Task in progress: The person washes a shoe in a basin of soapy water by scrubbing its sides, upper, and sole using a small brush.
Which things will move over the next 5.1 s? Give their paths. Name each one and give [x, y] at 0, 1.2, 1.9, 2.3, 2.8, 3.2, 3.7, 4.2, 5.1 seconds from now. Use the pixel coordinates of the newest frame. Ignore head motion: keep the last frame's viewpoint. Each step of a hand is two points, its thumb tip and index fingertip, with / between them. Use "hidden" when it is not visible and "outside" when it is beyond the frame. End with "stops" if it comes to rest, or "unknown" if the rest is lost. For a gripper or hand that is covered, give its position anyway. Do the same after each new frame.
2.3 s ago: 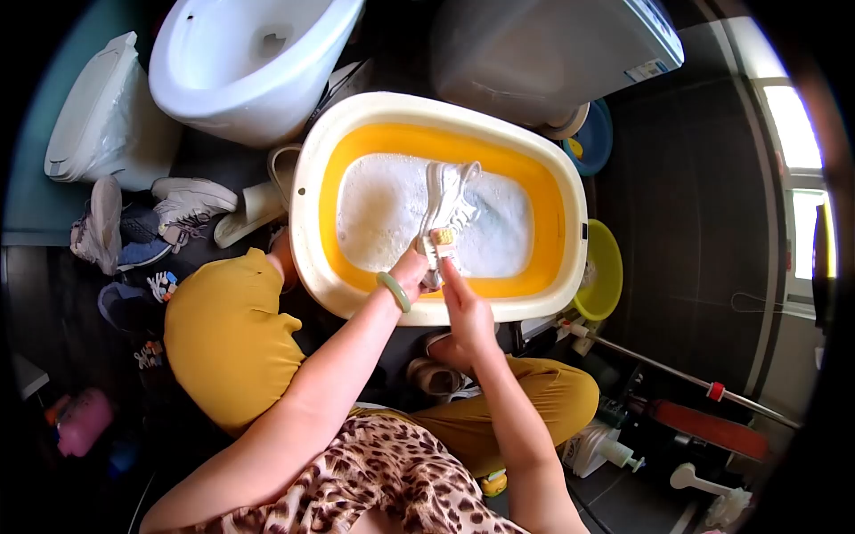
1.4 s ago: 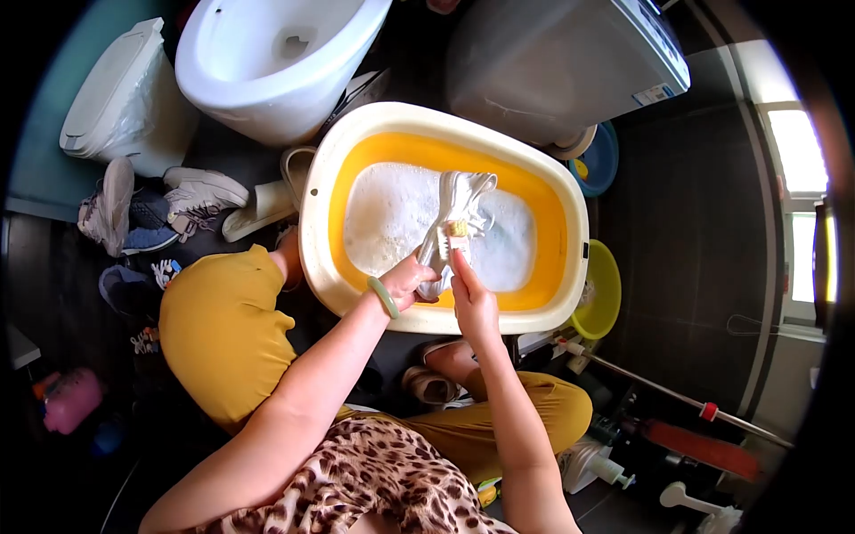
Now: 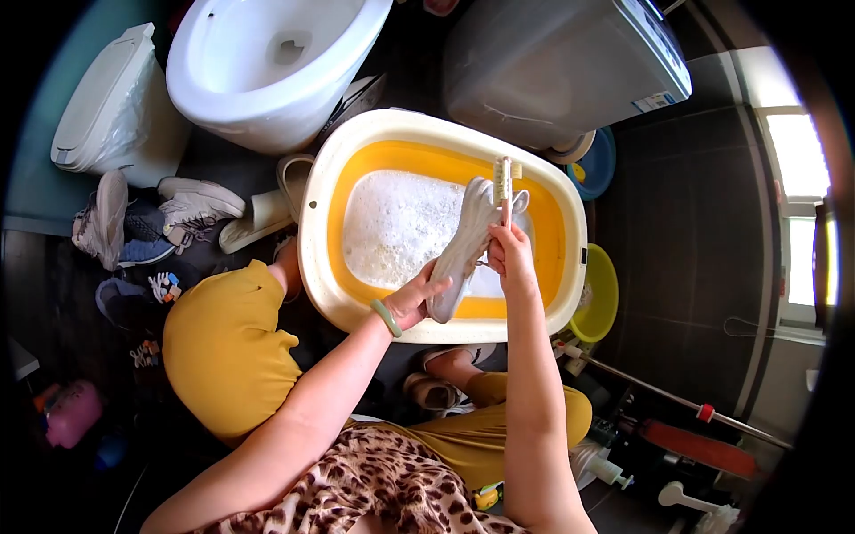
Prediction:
white sneaker: [464, 247] [440, 247] [440, 241] [446, 249] [441, 252] [440, 252] [444, 256] [445, 254] [462, 241]
small pink scrub brush: [504, 194] [460, 214] [440, 160] [449, 174] [444, 170] [444, 174] [481, 161] [475, 214] [532, 242]
left hand: [440, 264]/[440, 237] [437, 215]/[416, 190] [435, 209]/[422, 190] [440, 215]/[428, 196] [432, 214]/[421, 194] [429, 213]/[423, 196] [425, 221]/[425, 206] [417, 209]/[439, 209] [419, 219]/[411, 213]
right hand: [481, 206]/[483, 210] [454, 229]/[453, 206] [433, 178]/[432, 161] [442, 184]/[443, 171] [434, 173]/[435, 162] [438, 182]/[438, 169] [471, 165]/[476, 149] [450, 228]/[453, 231] [497, 240]/[498, 240]

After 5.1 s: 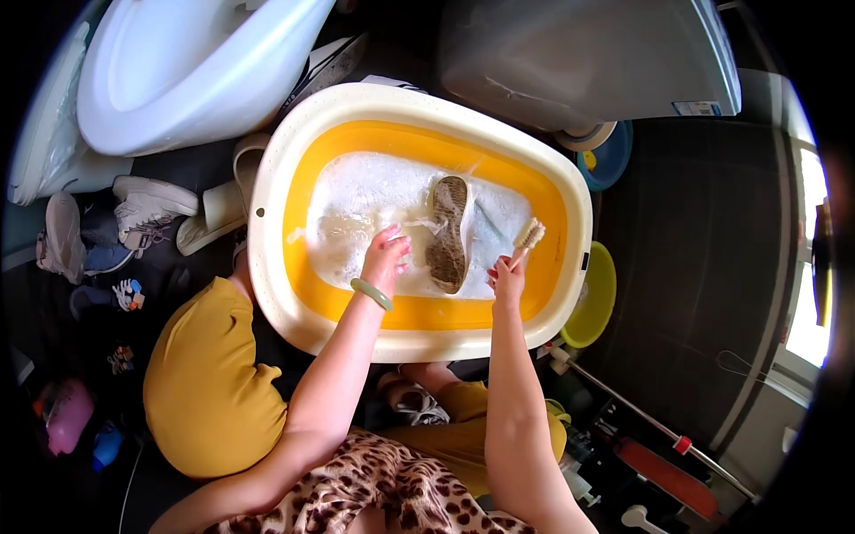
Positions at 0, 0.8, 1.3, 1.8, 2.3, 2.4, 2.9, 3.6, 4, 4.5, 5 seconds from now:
white sneaker: [449, 235] [399, 222] [373, 219] [366, 233] [363, 241] [365, 242] [364, 244] [368, 248] [382, 220] [384, 236] [378, 243]
small pink scrub brush: [526, 244] [478, 217] [463, 206] [445, 213] [409, 198] [411, 220] [423, 201] [409, 184] [425, 187] [442, 199] [425, 194]
left hand: [396, 218]/[389, 206] [380, 220]/[358, 196] [418, 177]/[395, 170] [392, 147]/[397, 164] [377, 151]/[389, 162] [386, 151]/[394, 163] [373, 154]/[384, 163] [372, 160]/[382, 166] [386, 175]/[403, 178] [393, 179]/[398, 177] [393, 183]/[398, 178]
right hand: [488, 238]/[489, 237] [454, 223]/[455, 219] [466, 211]/[460, 221] [451, 218]/[454, 213] [399, 205]/[398, 181] [403, 227]/[402, 204] [423, 202]/[429, 178] [411, 193]/[411, 172] [424, 195]/[423, 174] [439, 207]/[442, 187] [422, 200]/[425, 182]

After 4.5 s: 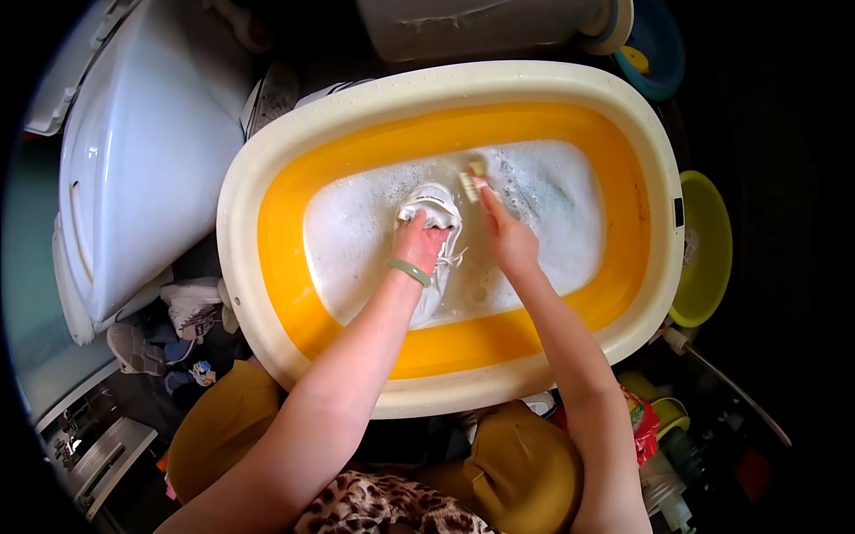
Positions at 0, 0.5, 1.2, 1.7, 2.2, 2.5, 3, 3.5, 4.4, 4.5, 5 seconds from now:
white sneaker: [436, 246] [430, 255] [429, 263] [429, 260] [415, 260] [409, 258] [402, 262] [400, 266] [405, 229] [405, 230] [413, 221]
small pink scrub brush: [478, 186] [447, 192] [433, 197] [432, 202] [478, 214] [479, 199] [413, 230] [431, 198] [523, 191] [515, 192] [439, 220]
left hand: [409, 185]/[419, 179] [410, 190]/[418, 180] [396, 179]/[414, 174] [392, 174]/[421, 167] [379, 169]/[401, 177] [396, 177]/[404, 180] [373, 174]/[399, 174] [379, 170]/[405, 172] [357, 194]/[367, 196] [356, 204]/[366, 202] [407, 214]/[411, 169]
right hand: [479, 197]/[474, 171] [445, 201]/[442, 176] [434, 209]/[426, 186] [433, 210]/[422, 182] [474, 236]/[468, 202] [480, 209]/[471, 185] [423, 234]/[413, 210] [438, 212]/[430, 186] [522, 197]/[524, 174] [512, 198]/[516, 175] [452, 230]/[433, 199]

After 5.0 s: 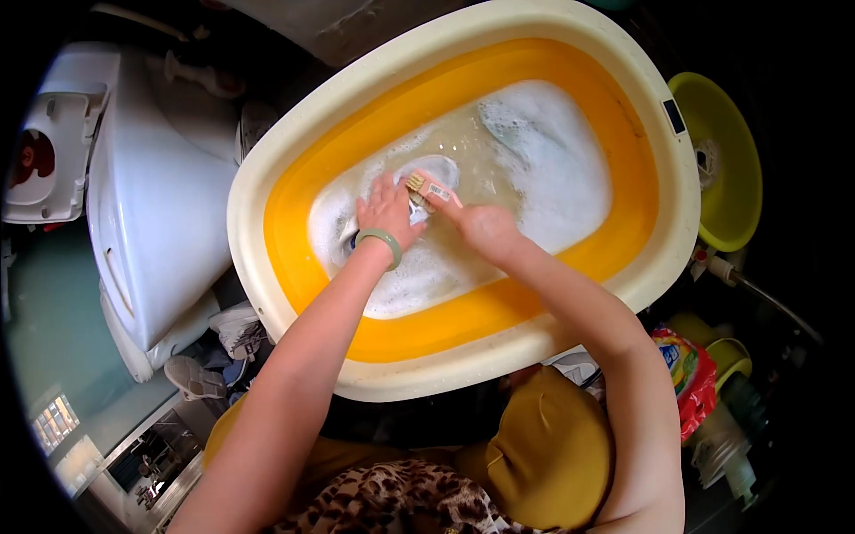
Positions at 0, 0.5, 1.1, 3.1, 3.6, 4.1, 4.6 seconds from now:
white sneaker: [412, 200] [417, 222] [418, 228] [410, 245] [395, 244] [388, 248] [394, 253]
small pink scrub brush: [434, 192] [430, 205] [451, 188] [457, 152] [414, 188] [424, 241] [417, 221]
left hand: [405, 195]/[394, 152] [409, 230]/[390, 187] [403, 247]/[394, 198] [416, 190]/[415, 182] [409, 184]/[410, 181] [403, 177]/[408, 179] [408, 200]/[410, 190]
right hand: [450, 199]/[423, 174] [448, 208]/[427, 183] [470, 188]/[454, 166] [455, 160]/[455, 139] [426, 205]/[406, 179] [428, 242]/[410, 218] [426, 223]/[408, 198]

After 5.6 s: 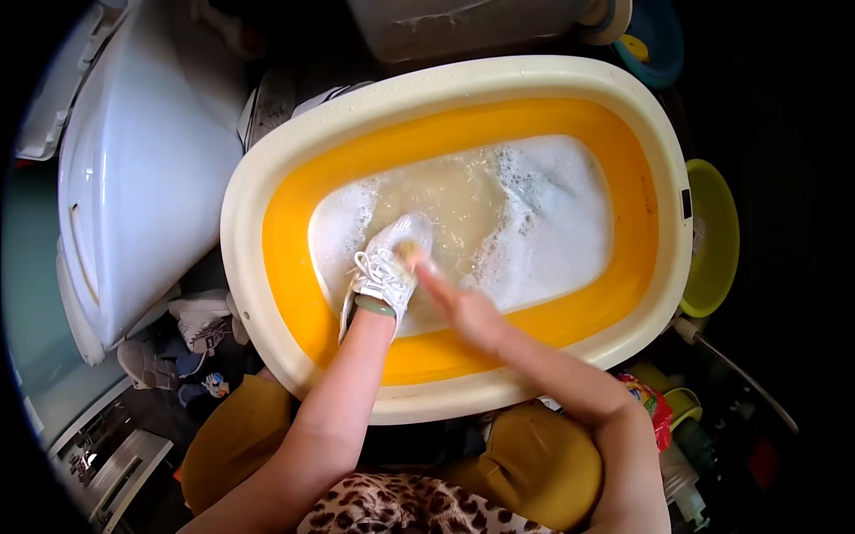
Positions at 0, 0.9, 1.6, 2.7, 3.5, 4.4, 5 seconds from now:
white sneaker: [387, 268] [394, 270] [408, 298] [314, 187] [429, 267] [462, 293] [454, 292]
small pink scrub brush: [417, 262] [430, 244] [496, 234] stops
red detergent bag: [651, 410] [651, 410] [651, 410] [651, 410] [610, 403] [611, 376] [601, 320]
left hand: [412, 209]/[416, 202] [415, 224]/[417, 212] [436, 254]/[449, 212] [412, 145]/[392, 96] [456, 234]/[445, 193] [500, 254]/[493, 257] [506, 247]/[499, 249]
right hand: [425, 278]/[410, 247] [443, 262]/[427, 232] [520, 257]/[516, 235] [563, 454]/[562, 441] [594, 392]/[594, 389] [639, 391]/[640, 385] [627, 290]/[633, 299]

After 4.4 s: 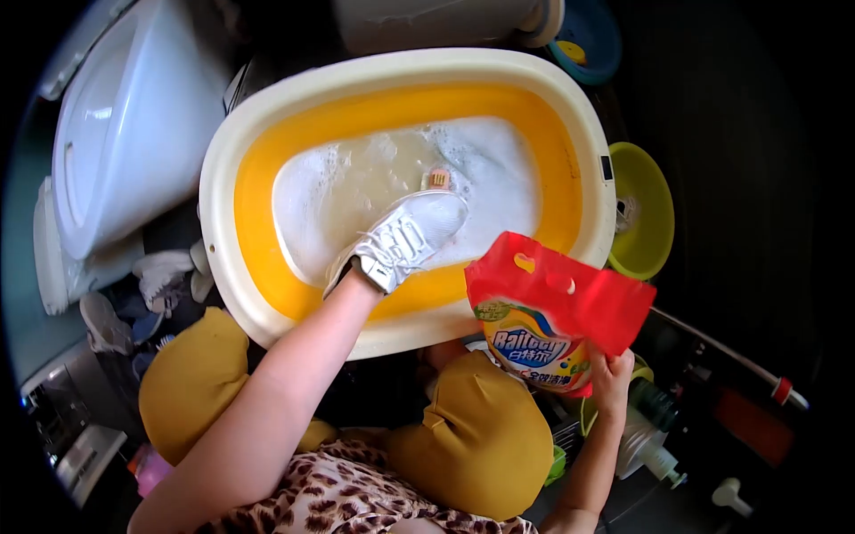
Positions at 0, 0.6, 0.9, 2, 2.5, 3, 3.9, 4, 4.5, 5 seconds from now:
white sneaker: [403, 240] [398, 246] [390, 253] [414, 251] [414, 253] [401, 243] [360, 214] stops
small pink scrub brush: [438, 183] [438, 183] [438, 183] [438, 183] [438, 183] [438, 183] [438, 183] [441, 204] [409, 193] [387, 184]
red detergent bag: [550, 318] [529, 265] [530, 263] [547, 286] [545, 298] [611, 360] [598, 356] stops
left hand: [436, 205]/[431, 209] [442, 203]/[437, 208] [431, 209]/[426, 214] [472, 226]/[488, 208] [450, 217]/[463, 208] [428, 209]/[444, 188] [374, 170]/[385, 140] [370, 167]/[377, 138] [381, 170]/[377, 140] [379, 157]/[381, 147]
right hand: [580, 323]/[580, 320] [550, 226]/[559, 238] [546, 221]/[558, 234] [570, 270]/[564, 269] [576, 287]/[569, 292] [601, 380]/[600, 365] [444, 199]/[462, 173] [421, 197]/[442, 165] [415, 213]/[416, 178] [392, 197]/[384, 175]

